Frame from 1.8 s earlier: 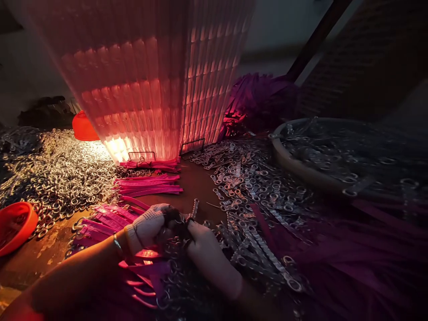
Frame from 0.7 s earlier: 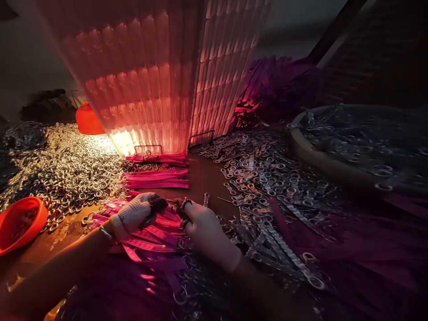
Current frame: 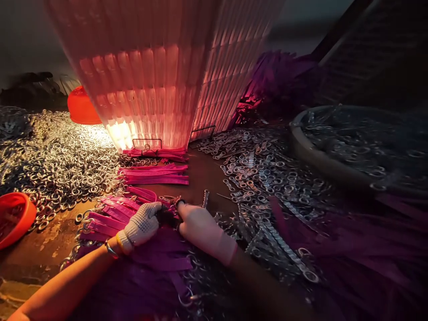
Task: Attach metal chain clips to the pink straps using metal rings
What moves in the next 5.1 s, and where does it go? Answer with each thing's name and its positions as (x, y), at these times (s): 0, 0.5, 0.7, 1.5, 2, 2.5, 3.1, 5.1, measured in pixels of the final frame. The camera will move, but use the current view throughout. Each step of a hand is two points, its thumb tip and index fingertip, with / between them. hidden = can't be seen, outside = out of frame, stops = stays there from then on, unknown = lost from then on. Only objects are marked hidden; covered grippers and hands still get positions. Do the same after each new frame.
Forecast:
small dark pliers: (176, 212) (173, 217) (234, 218) (194, 227) (194, 225) (206, 211) (184, 206) (210, 225)
metal chain clip: (171, 208) (192, 215) (204, 219) hidden hidden hidden hidden hidden
metal chain clip: hidden hidden hidden (187, 222) (190, 214) (197, 201) (179, 198) (193, 221)
pink strap: hidden hidden hidden (145, 197) (145, 197) (143, 193) (141, 189) hidden
right hand: (184, 221)/(178, 216) (182, 223)/(179, 220) (237, 226)/(231, 220) (195, 235)/(177, 210) (200, 235)/(197, 234) (213, 218)/(205, 218) (192, 214)/(185, 212) (213, 229)/(198, 215)

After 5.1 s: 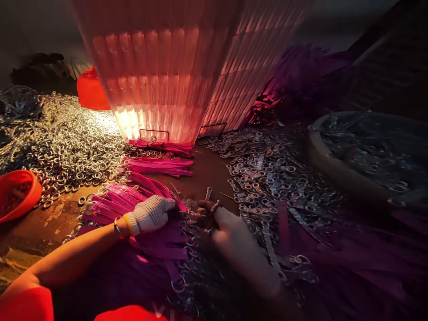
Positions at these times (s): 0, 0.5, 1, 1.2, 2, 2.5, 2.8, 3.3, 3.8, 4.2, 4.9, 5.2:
small dark pliers: (209, 219) (184, 213) (186, 212) (186, 209) (185, 213) (190, 218) (199, 223) (194, 219) (186, 225) (201, 207) (176, 203) (176, 202)
metal chain clip: hidden hidden hidden hidden hidden hidden (185, 229) (183, 228) (182, 215) (191, 197) (172, 194) (173, 193)
pink strap: hidden hidden (148, 185) (146, 185) (149, 187) (148, 187) (156, 190) hidden hidden hidden hidden hidden
right hand: (212, 223)/(198, 208) (195, 221)/(186, 218) (196, 220)/(184, 214) (196, 215)/(187, 212) (194, 217)/(189, 217) (192, 220)/(193, 222) (197, 222)/(191, 221) (195, 223)/(181, 210) (191, 232)/(188, 231) (203, 207)/(196, 210) (185, 210)/(176, 207) (185, 210)/(179, 207)

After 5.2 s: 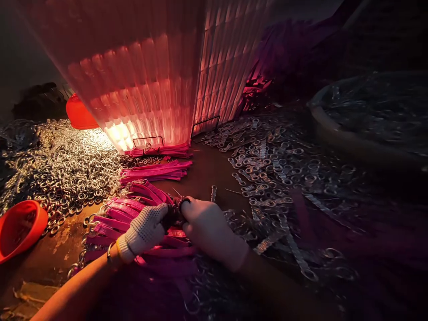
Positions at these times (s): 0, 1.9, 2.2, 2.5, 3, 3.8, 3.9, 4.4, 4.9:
small dark pliers: (179, 211) (228, 229) (216, 224) (213, 231) (201, 231) (210, 202) (214, 190) (222, 186) (198, 204)
metal chain clip: hidden (199, 230) (194, 230) (196, 231) (194, 227) (198, 198) (201, 204) (210, 204) (187, 201)
left hand: (171, 216)/(172, 222) (179, 216)/(173, 228) (183, 225)/(180, 233) (185, 231)/(188, 239) (191, 226)/(191, 233) (183, 192)/(191, 194) (182, 177)/(186, 179) (189, 170)/(185, 168) (168, 189)/(168, 197)
right hand: (190, 219)/(183, 216) (220, 228)/(205, 214) (217, 228)/(198, 216) (210, 237)/(191, 217) (215, 237)/(197, 228) (202, 199)/(198, 209) (206, 188)/(198, 192) (218, 180)/(202, 183) (198, 206)/(187, 201)

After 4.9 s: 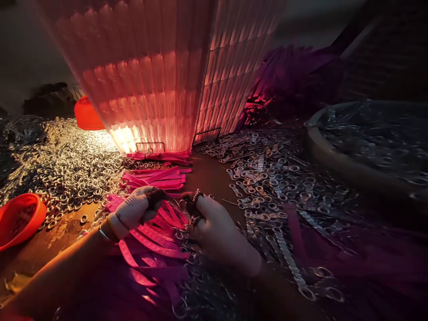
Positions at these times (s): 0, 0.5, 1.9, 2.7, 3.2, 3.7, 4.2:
small dark pliers: (193, 210) (175, 225) (182, 236) (281, 261) (279, 274) (207, 244) (202, 228)
metal chain clip: (183, 205) (172, 216) hidden hidden hidden hidden hidden
metal chain clip: hidden hidden hidden hidden (175, 231) (192, 226) (208, 210)
pink strap: (167, 214) (153, 193) (156, 219) hidden hidden hidden hidden
left hand: (165, 192)/(165, 200) (165, 228)/(166, 231) (139, 212)/(138, 213) (166, 201)/(183, 218) (170, 221)/(176, 225) (181, 226)/(189, 208) unknown
right hand: (193, 211)/(183, 206) (185, 226)/(180, 229) (192, 242)/(187, 240) (286, 263)/(280, 267) (278, 269)/(267, 267) (199, 239)/(188, 221) (205, 235)/(196, 226)

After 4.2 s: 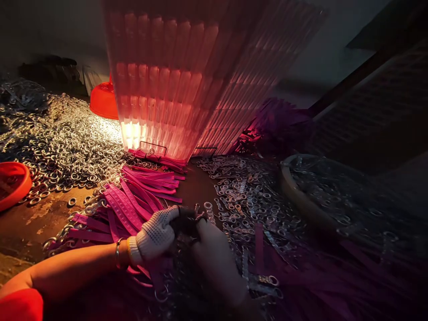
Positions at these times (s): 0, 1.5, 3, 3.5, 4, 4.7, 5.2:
small dark pliers: (191, 227) (200, 214) (177, 216) (173, 223) (177, 228) (183, 235) (187, 235)
metal chain clip: (199, 213) (196, 204) (186, 205) (181, 215) (187, 227) hidden hidden
pink strap: hidden hidden (155, 189) (151, 187) (160, 206) hidden hidden
right hand: (193, 234)/(185, 225) (205, 220)/(194, 207) (185, 228)/(175, 220) (180, 231)/(176, 229) unknown

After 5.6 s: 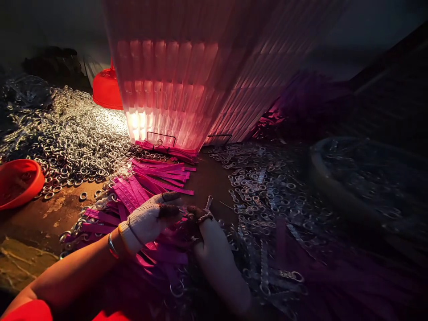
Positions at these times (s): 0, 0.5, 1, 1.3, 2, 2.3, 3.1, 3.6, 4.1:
small dark pliers: (195, 226) (193, 228) (191, 225) (187, 220) (203, 216) (204, 210) (180, 206) stops
metal chain clip: (183, 221) (184, 228) (184, 218) (189, 209) (192, 224) (190, 222) (179, 196) (177, 198) hidden
pink strap: hidden hidden hidden hidden hidden hidden (159, 177) (158, 177) (166, 190)
left hand: (181, 211)/(182, 196) (184, 215)/(180, 199) (184, 217)/(186, 202) (181, 216)/(191, 197) (191, 193)/(192, 193) (184, 191)/(182, 192) (171, 206)/(171, 210) (168, 206)/(171, 211) (159, 179)/(145, 183)
right hand: (199, 235)/(185, 213) (196, 235)/(181, 216) (198, 236)/(181, 221) (191, 232)/(188, 230) (204, 220)/(190, 205) (201, 212)/(189, 203) (189, 212)/(181, 209) (183, 212)/(180, 208) (185, 217)/(182, 212)

